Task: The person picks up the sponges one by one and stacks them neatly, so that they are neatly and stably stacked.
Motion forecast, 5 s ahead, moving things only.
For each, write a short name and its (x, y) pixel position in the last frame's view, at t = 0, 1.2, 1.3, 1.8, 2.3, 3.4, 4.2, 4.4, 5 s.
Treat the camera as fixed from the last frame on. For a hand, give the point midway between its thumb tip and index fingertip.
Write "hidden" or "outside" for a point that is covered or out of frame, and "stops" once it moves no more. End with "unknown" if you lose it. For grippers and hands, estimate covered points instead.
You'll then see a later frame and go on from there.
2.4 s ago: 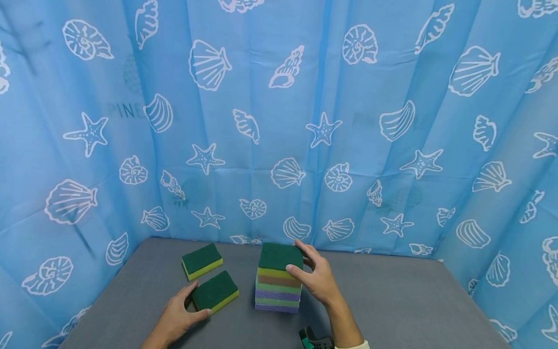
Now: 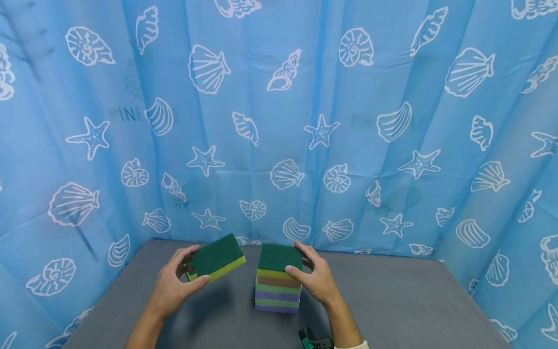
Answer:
green and yellow sponge: (218, 258) (248, 242) (252, 241) (266, 243) (277, 248) (281, 252) stops
left hand: (211, 259) (240, 242) (242, 241) (256, 240) (268, 243) stops

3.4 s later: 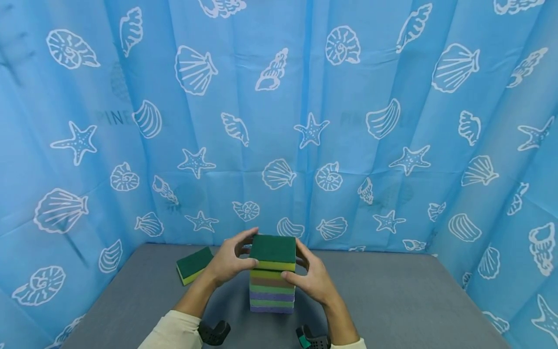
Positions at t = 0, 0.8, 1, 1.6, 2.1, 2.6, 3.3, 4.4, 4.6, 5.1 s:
right hand: (292, 252) (298, 239) (295, 239) (294, 241) unknown

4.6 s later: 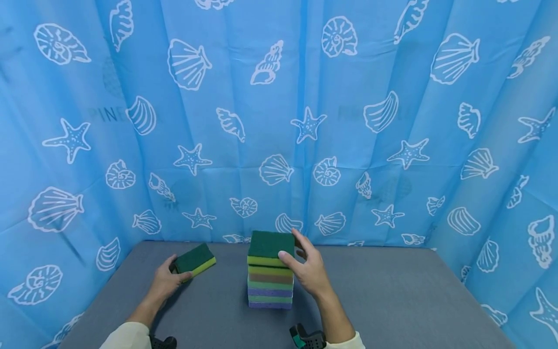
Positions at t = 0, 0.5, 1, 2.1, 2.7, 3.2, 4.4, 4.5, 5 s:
green and yellow sponge: (195, 261) (195, 262) (196, 253) (210, 236) (221, 230) (241, 229) (269, 238) stops
left hand: (187, 265) (186, 263) (188, 253) (203, 234) (216, 228) (234, 226) (261, 230) stops

